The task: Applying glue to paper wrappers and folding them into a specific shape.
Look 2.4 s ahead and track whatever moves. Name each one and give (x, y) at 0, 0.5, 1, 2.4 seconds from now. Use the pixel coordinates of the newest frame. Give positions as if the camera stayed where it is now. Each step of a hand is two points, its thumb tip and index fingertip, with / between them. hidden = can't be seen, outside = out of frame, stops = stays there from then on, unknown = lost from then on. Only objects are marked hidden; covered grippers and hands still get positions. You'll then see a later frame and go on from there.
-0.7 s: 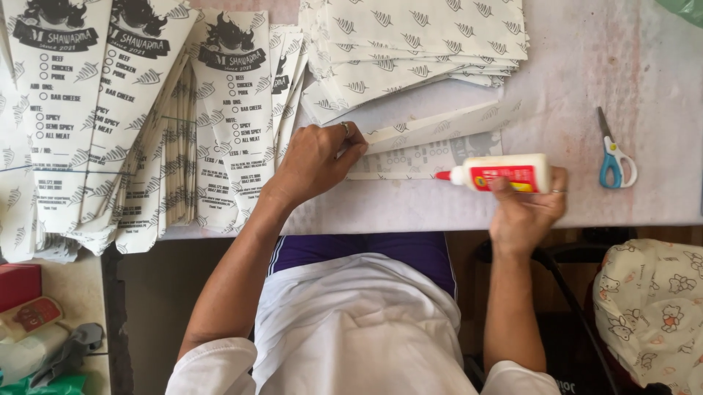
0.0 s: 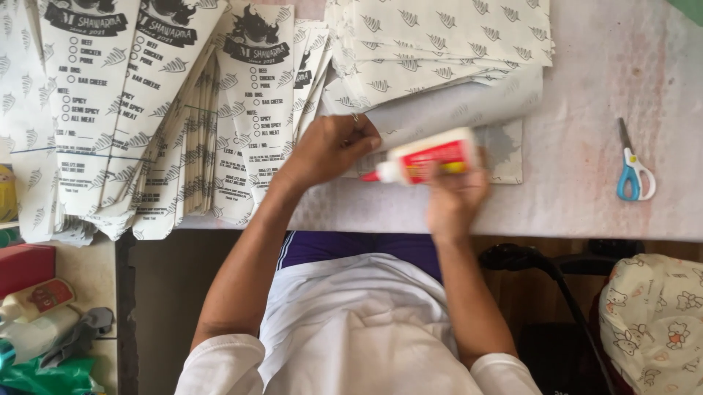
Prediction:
white glue bottle with red label: (426, 159) (582, 164) stops
leaf-patterned paper wrapper: (445, 127) (439, 146) (441, 146) (435, 147)
left hand: (374, 145)/(374, 142) (378, 172)/(382, 169) (385, 171)/(385, 176) (410, 155)/(407, 133)
right hand: (429, 163)/(460, 150) (570, 155)/(577, 145) (490, 176)/(486, 176) (449, 175)/(472, 115)

